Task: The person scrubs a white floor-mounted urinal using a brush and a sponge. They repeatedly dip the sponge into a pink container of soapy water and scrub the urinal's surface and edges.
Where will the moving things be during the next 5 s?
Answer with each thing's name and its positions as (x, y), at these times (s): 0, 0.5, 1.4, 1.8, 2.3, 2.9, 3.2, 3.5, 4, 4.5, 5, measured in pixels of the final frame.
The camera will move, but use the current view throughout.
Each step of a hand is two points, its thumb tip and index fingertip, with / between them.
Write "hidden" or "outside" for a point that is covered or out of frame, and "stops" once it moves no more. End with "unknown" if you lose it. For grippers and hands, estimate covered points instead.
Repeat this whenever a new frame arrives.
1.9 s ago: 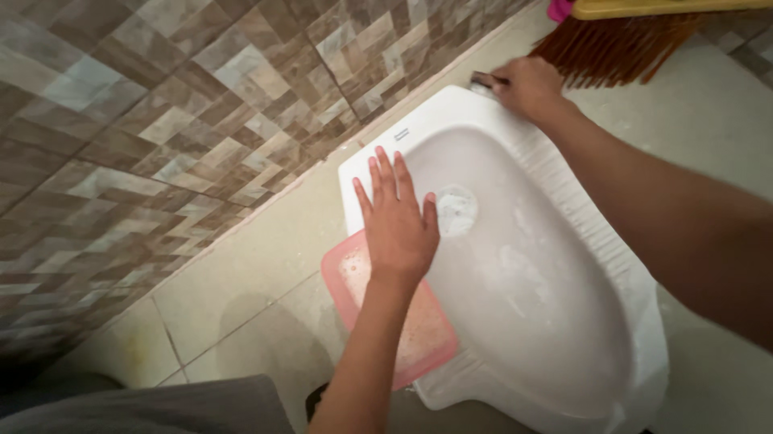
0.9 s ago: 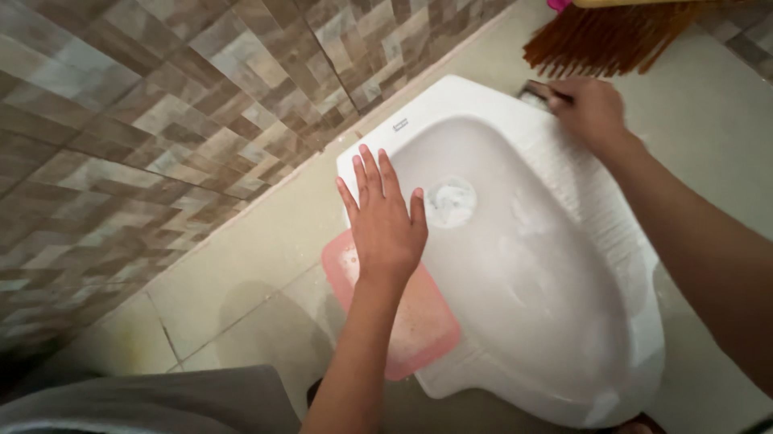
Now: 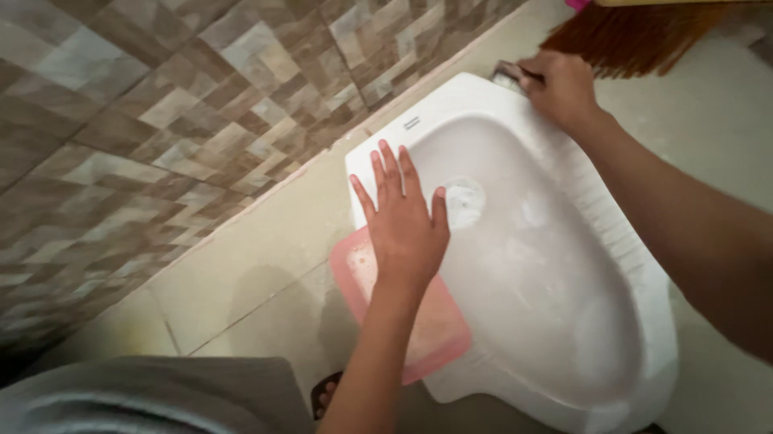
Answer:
brown hand scrub brush: (516, 77) (592, 107) (697, 207) (662, 158) (642, 145) (728, 277) (704, 291) (704, 289) (702, 324) (711, 283) (729, 283)
left hand: (441, 190)/(399, 149) (444, 194)/(403, 151) (447, 212)/(406, 165) (478, 239)/(437, 187) (495, 259)/(460, 204) (519, 275)/(490, 213) (513, 278)/(482, 215) (443, 260)/(400, 208) (558, 301)/(534, 240) (584, 323)/(574, 262) (608, 346)/(604, 285)
right hand: (525, 79)/(521, 62) (598, 106)/(596, 94) (699, 204)/(702, 191) (664, 167)/(664, 150) (651, 153)/(655, 135) (736, 277)/(739, 283) (717, 294)/(715, 299) (710, 281)/(714, 292) (701, 347)/(706, 311) (713, 295)/(715, 297) (734, 279)/(741, 289)

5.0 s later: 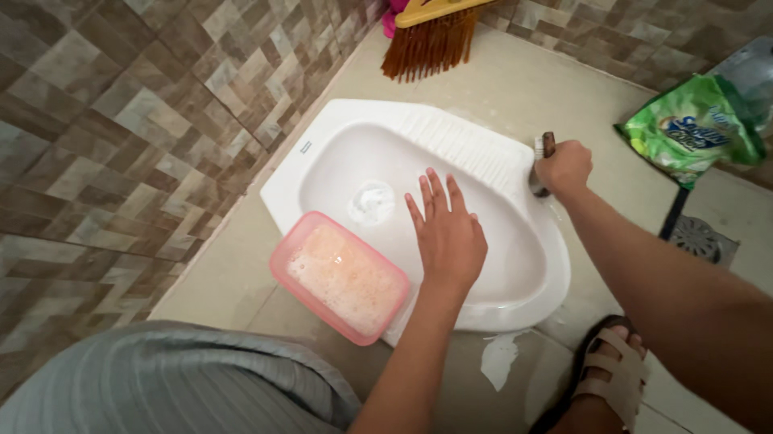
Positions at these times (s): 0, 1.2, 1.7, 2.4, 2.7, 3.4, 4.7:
brown hand scrub brush: (543, 163) (534, 184) (542, 161) (547, 179) (558, 226) (544, 198) (538, 189)
left hand: (472, 217)/(446, 177) (468, 212)/(442, 173) (465, 207)/(435, 169) (468, 207)/(440, 170) (463, 204)/(434, 170) (469, 201)/(439, 166) (420, 177)/(386, 143)
right hand: (543, 158)/(552, 163) (541, 189)/(537, 182) (545, 166)/(545, 167) (549, 182)/(547, 177) (562, 227)/(559, 214) (548, 197)/(542, 181) (527, 114)/(525, 99)

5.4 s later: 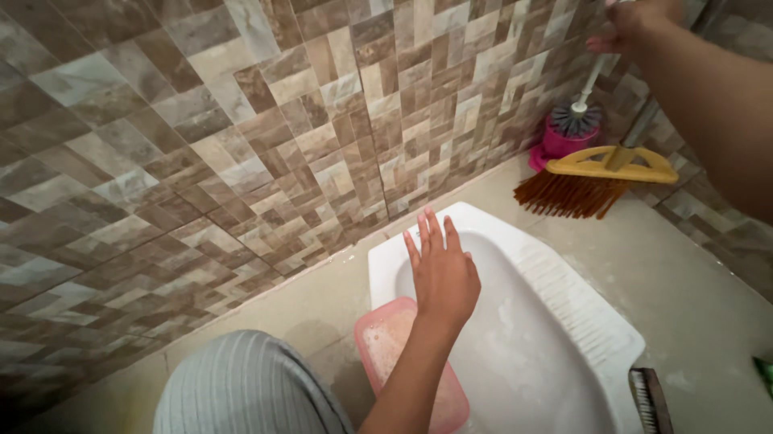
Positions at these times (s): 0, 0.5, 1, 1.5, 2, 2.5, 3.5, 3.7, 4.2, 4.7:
brown hand scrub brush: (650, 403) (650, 403) (650, 403) (650, 403) (650, 403) outside outside outside outside outside
white-handled toilet brush: (582, 101) (535, 183) (461, 310) (457, 316) (467, 330) stops
left hand: (466, 254)/(443, 216) (442, 251)/(419, 214) (405, 281)/(383, 244) (429, 302)/(405, 263) (549, 399)/(532, 342) (548, 411)/(538, 358) (580, 430)/(577, 379) outside/(579, 384) outside outside

